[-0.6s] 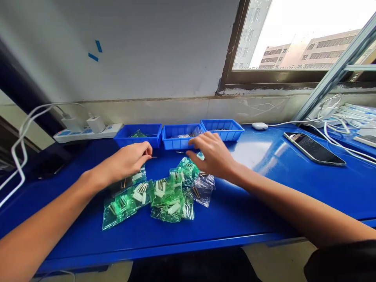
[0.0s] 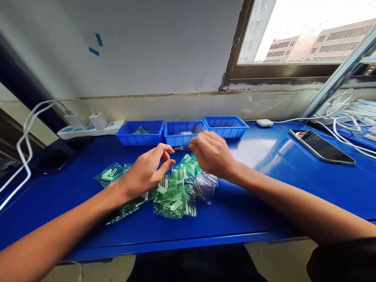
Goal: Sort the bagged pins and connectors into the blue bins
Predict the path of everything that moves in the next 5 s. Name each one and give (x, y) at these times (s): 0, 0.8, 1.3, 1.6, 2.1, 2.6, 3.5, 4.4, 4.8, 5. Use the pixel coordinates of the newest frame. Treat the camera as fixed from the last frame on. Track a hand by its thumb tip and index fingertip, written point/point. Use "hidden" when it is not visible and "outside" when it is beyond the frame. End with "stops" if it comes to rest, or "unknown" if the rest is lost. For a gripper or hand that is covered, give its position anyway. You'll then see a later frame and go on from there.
small metal pin: (182, 150) (179, 150) (203, 129) hidden hidden hidden hidden hidden hidden hidden
green bag of connectors: (178, 175) (178, 175) (178, 175) (176, 173) (181, 137) (184, 149) hidden hidden hidden hidden
clear bag of pins: hidden hidden hidden hidden hidden hidden (127, 176) (127, 165) (181, 155) (180, 150)
left hand: (174, 161)/(173, 156) (173, 152)/(171, 155) (186, 162)/(181, 158) (184, 171)/(176, 169) (173, 139)/(170, 143) (185, 146)/(184, 160) (137, 170)/(134, 163) (127, 160)/(119, 163) (176, 165)/(179, 167) (177, 159)/(179, 162)
right hand: (193, 144)/(192, 151) (186, 153)/(186, 151) (210, 127)/(207, 134) (226, 121)/(226, 118) (189, 137)/(190, 157) (190, 151)/(182, 149) (182, 167)/(178, 167) (184, 166)/(179, 168) (184, 145)/(185, 163) (187, 157)/(181, 156)

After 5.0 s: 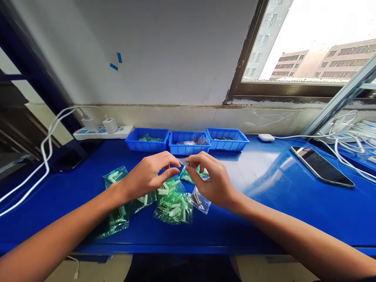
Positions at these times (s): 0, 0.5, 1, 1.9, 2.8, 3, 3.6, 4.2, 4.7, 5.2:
green bag of connectors: (148, 176) (148, 176) (162, 176) (184, 175) (176, 162) (151, 136) (149, 138) stops
clear bag of pins: (200, 201) (200, 201) (200, 201) (200, 201) (200, 201) (200, 201) (198, 196) (203, 191) (203, 190) (202, 167)
green bag of connectors: (115, 220) (115, 220) (115, 220) (115, 220) (115, 220) (115, 220) (141, 215) (164, 190) (163, 195) (165, 194)
green bag of connectors: (144, 201) (144, 201) (144, 201) (144, 201) (144, 201) (144, 201) (153, 190) hidden hidden hidden
green bag of connectors: (115, 177) (115, 177) (115, 177) (115, 177) (115, 177) (115, 177) (139, 168) hidden hidden hidden
left hand: (179, 169)/(181, 171) (172, 157)/(168, 160) (174, 161)/(172, 160) (173, 175)/(168, 183) (170, 159)/(170, 148) (148, 136)/(139, 126) (160, 198)/(162, 170) (184, 169)/(182, 160) (184, 176)/(184, 171) (183, 176)/(183, 171)
right hand: (189, 168)/(183, 166) (193, 170)/(182, 171) (200, 154)/(197, 157) (186, 162)/(186, 179) (193, 168)/(185, 164) (193, 168)/(186, 164) (187, 186)/(185, 168) (206, 165)/(193, 155) (205, 194)/(209, 182) (210, 168)/(200, 161)

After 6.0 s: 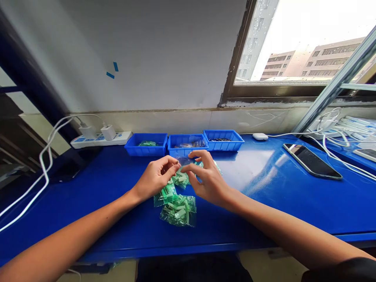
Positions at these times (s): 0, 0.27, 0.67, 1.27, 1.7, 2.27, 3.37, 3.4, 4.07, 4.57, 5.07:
clear bag of pins: (185, 164) (183, 168) (182, 163) (184, 170) (207, 118) hidden hidden hidden hidden hidden hidden
clear bag of pins: hidden hidden hidden hidden (207, 170) (207, 167) (213, 119) (216, 111) hidden hidden hidden
green bag of connectors: hidden hidden hidden hidden hidden hidden hidden hidden (167, 178) (190, 167) (185, 170)
left hand: (182, 167)/(179, 170) (175, 171)/(180, 170) (183, 170)/(182, 172) (176, 170)/(182, 172) (181, 178)/(189, 168) (186, 183)/(189, 180) (179, 175)/(179, 164) (178, 173)/(176, 163) (166, 170)/(168, 159) (187, 184)/(191, 189) (180, 159)/(182, 178)
right hand: (191, 172)/(182, 173) (183, 168)/(182, 171) (192, 168)/(184, 169) (187, 168)/(186, 174) (214, 131)/(209, 131) (209, 164)/(198, 158) (216, 121)/(214, 124) (213, 122)/(211, 124) (189, 173)/(187, 172) (187, 169)/(199, 184) (200, 169)/(185, 169)

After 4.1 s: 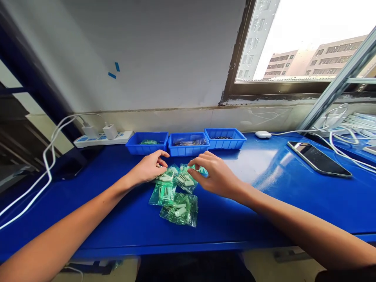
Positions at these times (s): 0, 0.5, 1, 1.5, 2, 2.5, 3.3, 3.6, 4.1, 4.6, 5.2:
green bag of connectors: (167, 175) (190, 161) (185, 164) (194, 170) (188, 161) (186, 161) (184, 155) (145, 134) (150, 141) stops
green bag of connectors: hidden hidden hidden hidden hidden hidden (188, 179) (188, 179) (188, 179) (189, 177) (194, 163)
left hand: (167, 168)/(169, 158) (187, 180)/(191, 185) (180, 154)/(182, 175) (186, 177)/(186, 179) (187, 162)/(189, 168) (181, 166)/(181, 165) (179, 157)/(175, 163) (145, 136)/(141, 132) (164, 154)/(164, 156) (180, 173)/(179, 173) (182, 174)/(181, 176)
right hand: (189, 170)/(188, 170) (187, 165)/(199, 181) (201, 166)/(185, 165) (190, 157)/(193, 176) (200, 161)/(189, 157) (191, 160)/(190, 170) (193, 169)/(182, 168) (190, 173)/(184, 174) (190, 179)/(188, 166) (188, 183)/(184, 171) (201, 158)/(194, 152)

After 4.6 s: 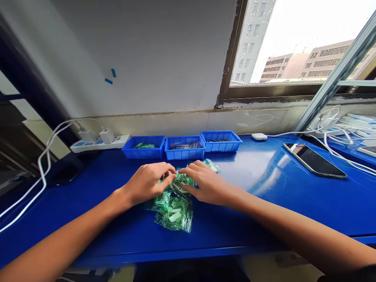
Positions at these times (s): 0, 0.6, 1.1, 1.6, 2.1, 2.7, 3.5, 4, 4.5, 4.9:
green bag of connectors: (183, 182) (188, 167) (182, 169) (180, 172) (177, 169) (179, 163) (182, 171) (179, 169) (180, 166) (178, 171)
left hand: (175, 177)/(175, 177) (176, 178)/(176, 180) (177, 172)/(176, 174) (178, 169)/(176, 168) (177, 166)/(177, 177) (170, 172)/(178, 174) (171, 173)/(177, 174) (170, 159)/(178, 173) (172, 175)/(174, 178) (168, 173)/(172, 176)
right hand: (183, 187)/(179, 175) (196, 162)/(190, 156) (188, 167)/(182, 164) (183, 175)/(185, 180) (192, 174)/(180, 178) (186, 166)/(186, 170) (188, 160)/(186, 176) (192, 171)/(186, 175) (186, 178)/(184, 159) (185, 173)/(188, 175)

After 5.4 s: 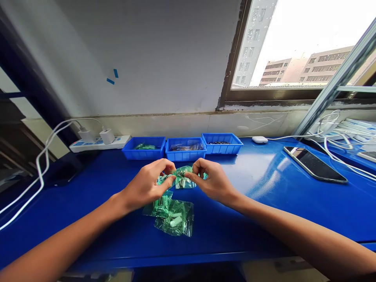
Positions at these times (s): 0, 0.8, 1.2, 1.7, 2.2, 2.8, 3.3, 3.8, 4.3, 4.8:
green bag of connectors: (182, 174) (143, 146) stops
green bag of connectors: hidden (166, 181) (167, 178) (172, 183) (179, 176) (183, 172) (182, 173) (182, 171) (180, 174) (183, 164)
left hand: (175, 177)/(174, 175) (150, 150)/(149, 145) (167, 181)/(163, 176) (167, 184)/(159, 182) (174, 173)/(170, 175) (177, 173)/(174, 173) (176, 173)/(173, 172) (175, 170)/(173, 170) (176, 173)/(176, 168) (173, 165)/(175, 167)
right hand: (185, 174)/(198, 178) (185, 182)/(187, 183) (184, 189)/(182, 181) (185, 189)/(181, 181) (186, 178)/(187, 179) (188, 175)/(194, 174) (184, 174)/(193, 175) (187, 169)/(198, 172) (191, 175)/(184, 170) (190, 167)/(192, 167)

